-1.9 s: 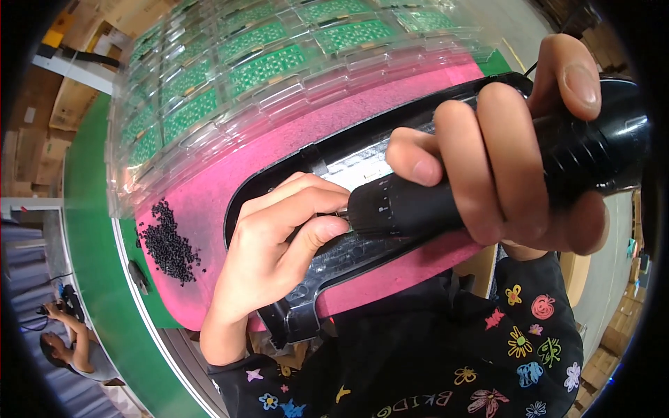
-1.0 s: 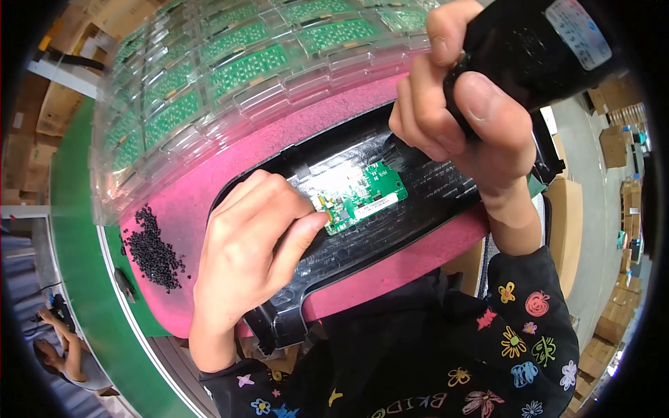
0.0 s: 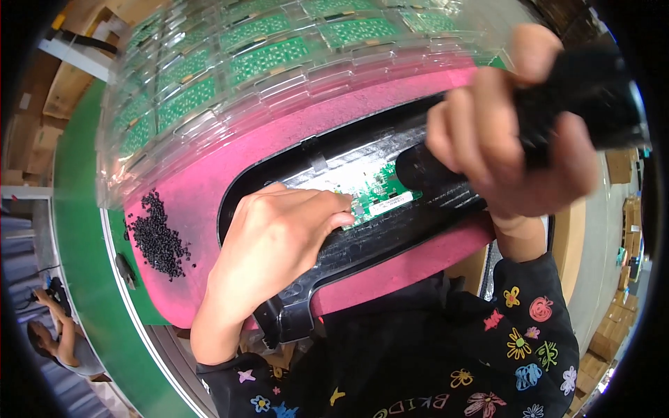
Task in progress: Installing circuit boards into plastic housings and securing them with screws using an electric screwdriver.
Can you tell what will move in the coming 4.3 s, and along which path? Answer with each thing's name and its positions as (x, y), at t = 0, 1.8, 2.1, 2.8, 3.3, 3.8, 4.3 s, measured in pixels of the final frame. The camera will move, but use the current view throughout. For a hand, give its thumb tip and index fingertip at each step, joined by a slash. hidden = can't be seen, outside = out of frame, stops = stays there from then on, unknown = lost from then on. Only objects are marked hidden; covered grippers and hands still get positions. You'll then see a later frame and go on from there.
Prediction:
black electric screwdriver: (523, 120) (467, 175) (478, 160) (508, 119) (484, 119) (404, 65) (510, 152)
left hand: (337, 217)/(340, 208) (325, 184)/(308, 179) (336, 216)/(328, 201) (344, 210)/(339, 198) (307, 164)/(299, 166) (311, 178)/(301, 176) (346, 197)/(340, 188)
right hand: (591, 148)/(526, 54) (348, 274)/(326, 165) (475, 224)/(393, 121) (551, 96)/(480, 52) (467, 119)/(409, 63) (306, 117)/(290, 74) (602, 136)/(527, 53)

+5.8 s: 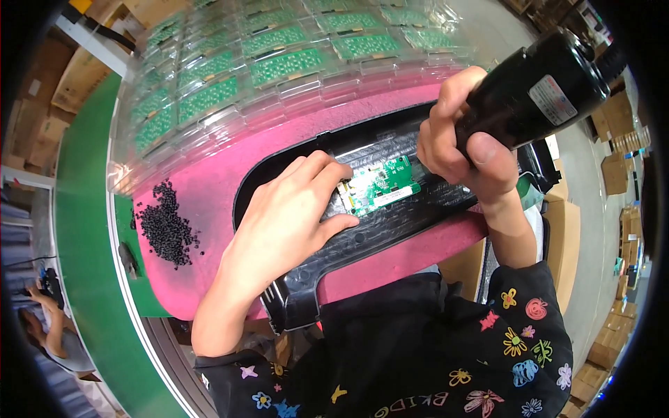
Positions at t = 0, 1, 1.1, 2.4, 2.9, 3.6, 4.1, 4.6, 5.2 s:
black electric screwdriver: (512, 104) (461, 73) stops
black plastic housing: (392, 209) (398, 186) (414, 186) (22, 257) (120, 387) stops
green circuit board: (380, 186) (372, 180) (388, 182) (60, 270) hidden hidden (116, 373) stops
black plastic housing: hidden hidden hidden hidden hidden (476, 245) (584, 212) (432, 209) (405, 203)
left hand: (348, 215)/(344, 175) (300, 163)/(285, 138) (317, 163)/(301, 139) (110, 336)/(93, 325) (87, 335)/(87, 327) (119, 233)/(115, 216) (339, 150)/(345, 137) (342, 181)/(335, 155) (330, 163)/(321, 160)
right hand: (476, 143)/(434, 91) (626, 190)/(635, 153) unknown

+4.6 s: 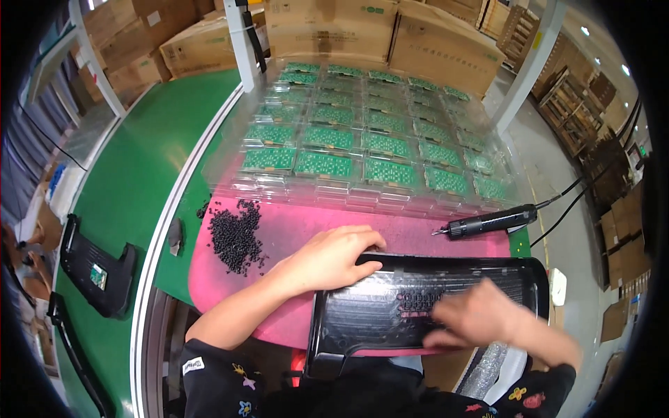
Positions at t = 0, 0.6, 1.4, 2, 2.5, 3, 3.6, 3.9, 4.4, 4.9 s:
black electric screwdriver: (489, 222) (489, 222) (489, 222) (489, 222) (489, 222) (489, 222) (474, 194) (487, 198) (476, 241) (479, 260)
black plastic housing: (429, 308) (407, 297) (399, 300) stops
green circuit board: hidden hidden (384, 227) (397, 288) stops
left hand: (379, 264)/(382, 245) (375, 249)/(371, 245) (369, 237)/(384, 207) (360, 303)/(378, 269) (354, 307)/(372, 274) (267, 201)/(261, 189) (238, 212)/(238, 205) (252, 202)/(255, 194) (373, 265)/(378, 254) (372, 264)/(380, 249)
right hand: (434, 327)/(453, 312) (298, 96)/(306, 81) (435, 258)/(425, 227) (420, 309)/(428, 275) (416, 312)/(421, 278) (518, 242)/(530, 213) (475, 189)/(484, 159) (510, 186)/(501, 152) (523, 236)/(486, 179) (528, 269)/(513, 205)

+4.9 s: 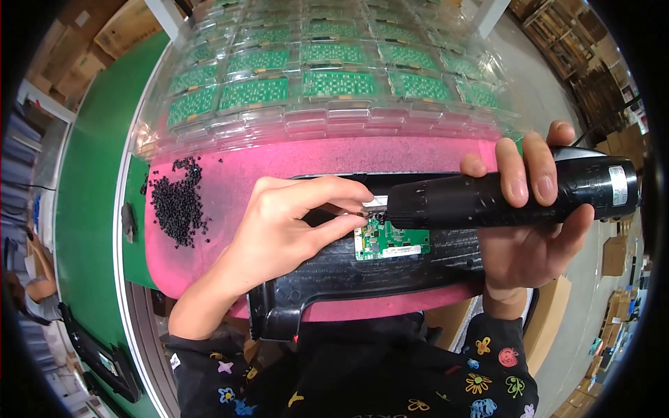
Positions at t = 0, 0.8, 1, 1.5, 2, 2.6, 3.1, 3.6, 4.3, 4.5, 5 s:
black electric screwdriver: (507, 196) (510, 185) (547, 210) (543, 192) (533, 178) (498, 270) (468, 270) (476, 209) (467, 198) (463, 239) (493, 233)
left hand: (354, 215)/(361, 192) (351, 225)/(357, 212) (339, 218)/(350, 209) (350, 245)/(362, 241) (351, 253)/(356, 249) (356, 237)/(359, 227) (355, 232)/(356, 223) (342, 213)/(336, 208) (348, 231)/(340, 219) (349, 236)/(344, 221) (356, 231)/(354, 220)
right hand: (591, 224)/(558, 117) (569, 187)/(520, 106) (600, 221)/(552, 119) (571, 188)/(518, 159) (537, 170)/(493, 151) (604, 328)/(585, 236) (568, 368)/(565, 254) (504, 233)/(437, 166) (484, 210)/(417, 151) (585, 229)/(505, 168) (561, 252)/(472, 186)

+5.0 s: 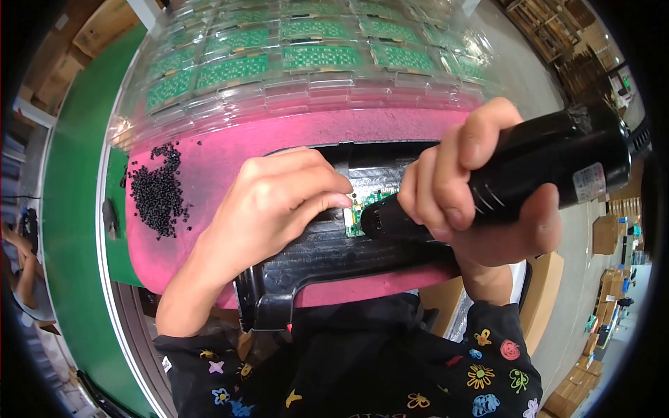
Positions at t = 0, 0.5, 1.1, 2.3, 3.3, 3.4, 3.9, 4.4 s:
black electric screwdriver: (507, 178) (489, 205) (477, 204) (518, 239) (557, 187) (549, 184) (547, 183) (542, 170)
black plastic housing: (387, 240) (387, 240) (387, 240) (387, 240) (387, 240) (387, 240) (387, 240) (391, 218)
left hand: (345, 206)/(341, 193) (336, 189)/(351, 170) (336, 195)/(347, 177) (349, 231)/(368, 198) (292, 236)/(256, 106) (260, 178)/(225, 125) (278, 153)/(275, 129) (299, 166)/(310, 142)
right hand: (579, 200)/(472, 140) (522, 300)/(443, 191) (431, 322)/(398, 212) (601, 301)/(568, 216) (603, 214)/(536, 149) (593, 209)/(528, 154) (561, 209)/(502, 162) (566, 188)/(502, 150)

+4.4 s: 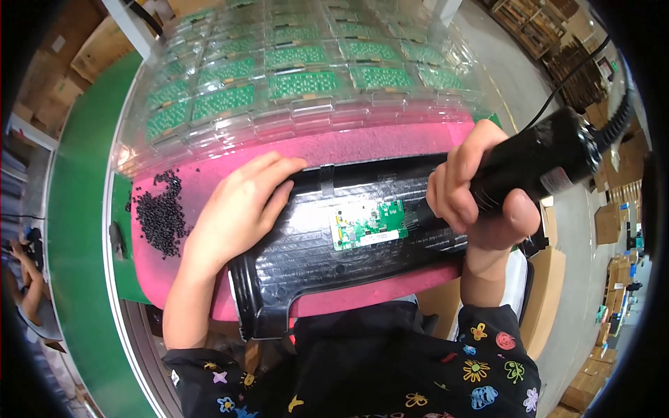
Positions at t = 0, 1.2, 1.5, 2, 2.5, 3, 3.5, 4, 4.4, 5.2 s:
black electric screwdriver: (512, 172) (420, 67) stops
black plastic housing: (376, 230) (229, 105) (21, 219) hidden hidden hidden hidden hidden (74, 324) (74, 324)
green circuit board: (369, 225) (191, 198) (29, 228) hidden hidden hidden hidden hidden hidden (77, 333)
black plastic housing: hidden hidden hidden hidden hidden hidden (465, 277) (472, 273) (481, 301) (394, 228)
bubble wrap sheet: hidden hidden hidden (482, 292) (478, 295) (475, 295) (524, 297) (517, 298) stops
left hand: (288, 188)/(296, 165) (105, 272)/(92, 263) (70, 299)/(71, 280) (53, 279)/(53, 273) (54, 204)/(44, 193) (151, 140)/(119, 96) (183, 103)/(172, 56) (260, 155)/(264, 112) (292, 194)/(300, 153) (314, 190)/(308, 175)

